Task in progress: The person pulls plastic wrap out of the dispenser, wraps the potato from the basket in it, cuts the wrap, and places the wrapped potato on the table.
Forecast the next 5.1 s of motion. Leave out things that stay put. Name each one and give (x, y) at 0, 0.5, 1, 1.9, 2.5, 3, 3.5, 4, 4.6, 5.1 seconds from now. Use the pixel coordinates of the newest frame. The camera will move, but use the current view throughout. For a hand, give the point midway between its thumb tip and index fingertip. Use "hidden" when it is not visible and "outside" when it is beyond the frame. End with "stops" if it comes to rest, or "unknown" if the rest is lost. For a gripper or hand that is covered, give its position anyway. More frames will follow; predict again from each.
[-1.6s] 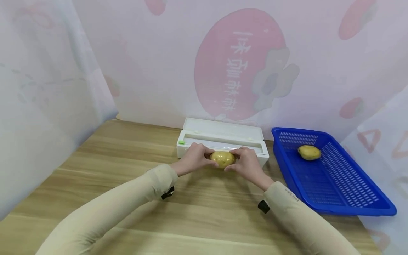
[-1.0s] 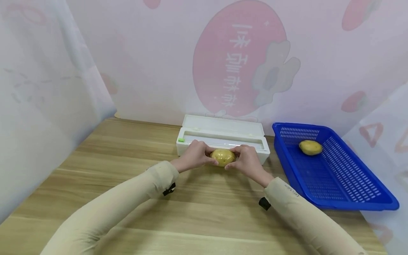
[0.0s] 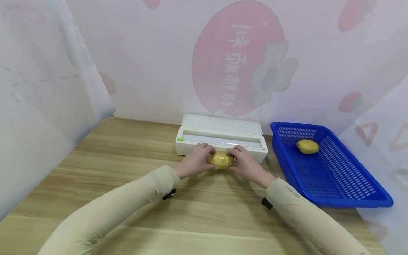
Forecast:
clear plastic wrap sheet: (221, 157) (219, 159) (211, 158) stops
green slide cutter: (180, 139) (180, 139) (180, 139) (180, 139) (180, 139) (179, 139) (179, 139) (181, 138) (185, 139) (209, 143)
left hand: (208, 161) (207, 161) (198, 148) (181, 143) stops
right hand: (219, 162) (218, 163) (216, 154) (193, 136) (177, 137) (175, 139) (174, 140) (177, 140) (181, 142) (204, 144)

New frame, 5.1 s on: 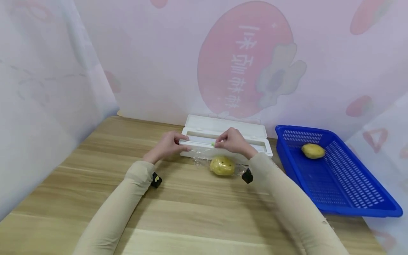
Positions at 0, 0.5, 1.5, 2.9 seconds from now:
green slide cutter: (213, 145) (223, 145) (247, 149) (252, 149)
right hand: (207, 146) (218, 147) (239, 150) (248, 149)

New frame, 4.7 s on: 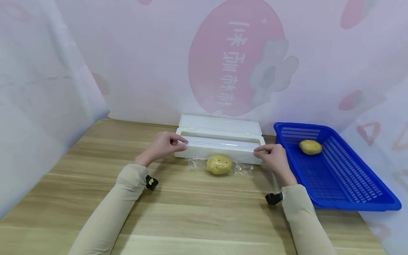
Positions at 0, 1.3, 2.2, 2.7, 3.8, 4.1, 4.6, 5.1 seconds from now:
yellow potato: (219, 165) (219, 165) (219, 165) (220, 166) (221, 169) (220, 173) stops
clear plastic wrap sheet: (220, 164) (220, 166) (221, 167) (221, 167) (227, 174) (225, 183) (219, 187) (219, 186)
left hand: (180, 146) (179, 155) (184, 163) (184, 166) (212, 164) (213, 167) (214, 172) (213, 171)
right hand: (246, 152) (246, 163) (241, 174) (244, 174) (221, 161) (216, 166) (213, 170) (214, 169)

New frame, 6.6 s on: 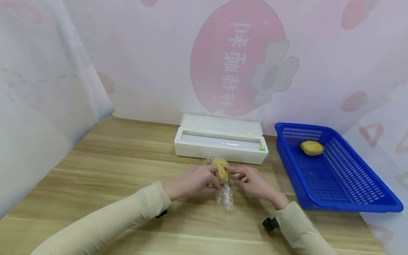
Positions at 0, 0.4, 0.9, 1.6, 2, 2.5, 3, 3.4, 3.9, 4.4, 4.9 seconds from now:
clear plastic wrap sheet: (223, 181) (225, 182) (224, 182) (216, 172) (216, 173) (218, 173) (217, 173) stops
left hand: (211, 191) (212, 183) (212, 189) (207, 173) (204, 175) (212, 179) (210, 175) (208, 175) (206, 173) (207, 170) (205, 169)
right hand: (223, 174) (223, 180) (220, 182) (211, 175) (215, 176) (215, 174) (210, 172) (209, 172) (210, 172) (211, 169) (209, 169)

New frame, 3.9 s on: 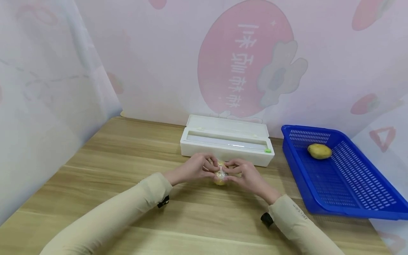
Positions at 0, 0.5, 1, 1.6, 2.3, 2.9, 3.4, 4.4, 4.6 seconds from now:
clear plastic wrap sheet: (221, 173) (221, 173) (220, 173) (216, 172) (218, 180) (221, 181) (223, 178) (219, 174) (218, 175)
left hand: (211, 174) (212, 171) (210, 170) (211, 172) (205, 167) (211, 189) (210, 181) (211, 174) (210, 175)

